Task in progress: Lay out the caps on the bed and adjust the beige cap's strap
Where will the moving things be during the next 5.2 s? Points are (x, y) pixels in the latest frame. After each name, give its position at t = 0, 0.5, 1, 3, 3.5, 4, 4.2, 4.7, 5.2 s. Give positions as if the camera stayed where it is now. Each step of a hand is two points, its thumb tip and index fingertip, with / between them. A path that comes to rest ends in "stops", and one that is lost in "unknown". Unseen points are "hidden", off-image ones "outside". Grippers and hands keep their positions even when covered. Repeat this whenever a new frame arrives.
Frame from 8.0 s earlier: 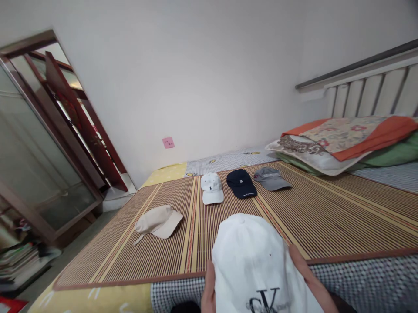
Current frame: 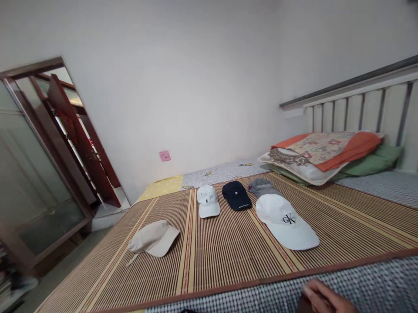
beige cap: (153, 239) (153, 239) (153, 239) (237, 236) (237, 241) (232, 241) (233, 243) (227, 243) (237, 243)

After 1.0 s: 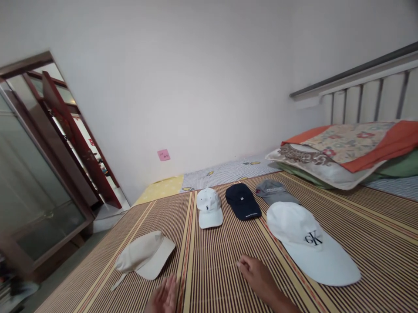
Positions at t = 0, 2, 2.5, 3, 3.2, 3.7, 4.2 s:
beige cap: (146, 255) (245, 261) (245, 268) (238, 267) (240, 270) (232, 270) (244, 272)
left hand: (166, 280)/(165, 269) (220, 262)/(228, 258) (214, 252)/(225, 245) (207, 247)/(222, 244) (208, 250)/(221, 246) (203, 249)/(219, 243) unknown
right hand: (238, 261)/(243, 272) (254, 231)/(244, 234) (255, 232)/(244, 238) (254, 233)/(241, 237) (248, 240)/(235, 244) (243, 244)/(228, 248) (255, 239)/(244, 242)

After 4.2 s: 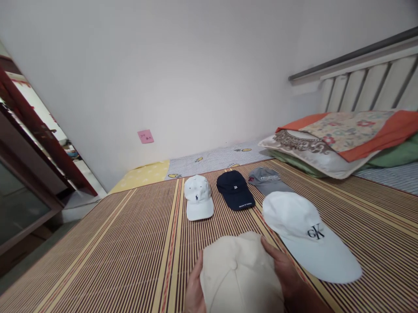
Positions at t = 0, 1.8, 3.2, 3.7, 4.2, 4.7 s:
beige cap: (240, 276) (234, 273) (235, 270) (228, 267) (223, 268) (219, 273)
right hand: (254, 237)/(239, 239) (246, 232)/(228, 239) (251, 232)/(245, 243) (250, 241)/(243, 244) (245, 242)/(242, 246) (251, 241)/(251, 255)

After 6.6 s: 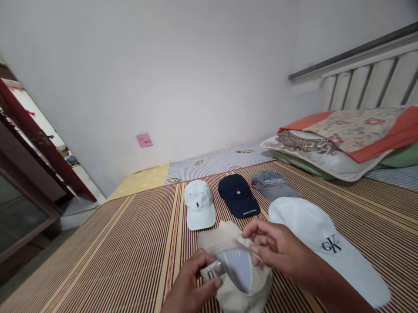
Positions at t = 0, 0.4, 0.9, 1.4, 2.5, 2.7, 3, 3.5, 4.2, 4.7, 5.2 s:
beige cap: (236, 266) (233, 265) (231, 268) (232, 272) (235, 274) (236, 274) stops
left hand: (225, 275)/(220, 277) (216, 266)/(221, 279) (214, 275)/(215, 286) (212, 274)/(211, 282) (221, 272)/(220, 286) (221, 271)/(221, 285) (226, 272)/(228, 287) (224, 270)/(224, 286) (230, 269)/(224, 283) (230, 268)/(225, 285) (227, 268)/(222, 283)
right hand: (248, 248)/(244, 243) (249, 258)/(246, 256) (240, 257)/(236, 254) (232, 271)/(231, 270) (231, 276)/(237, 287) (231, 277)/(235, 285) (225, 273)/(232, 279) (245, 274)/(253, 282) (241, 262)/(239, 270) (243, 282)/(256, 292) (240, 285)/(252, 293)

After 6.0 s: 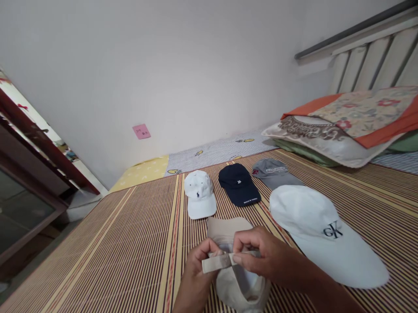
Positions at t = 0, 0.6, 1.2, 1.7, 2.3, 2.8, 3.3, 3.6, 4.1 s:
left hand: (228, 253)/(217, 265) (224, 250)/(216, 264) (223, 247)/(215, 261) (224, 249)/(218, 262) (204, 243)/(228, 257) (228, 267)/(229, 269) (220, 264)/(223, 268) (221, 262)/(220, 275) (224, 263)/(221, 272)
right hand: (235, 258)/(244, 266) (230, 257)/(240, 265) (226, 246)/(237, 262) (227, 252)/(221, 253) (230, 252)/(226, 254) (230, 257)/(226, 261) (247, 262)/(248, 264) (248, 258)/(253, 264) (247, 255)/(253, 261)

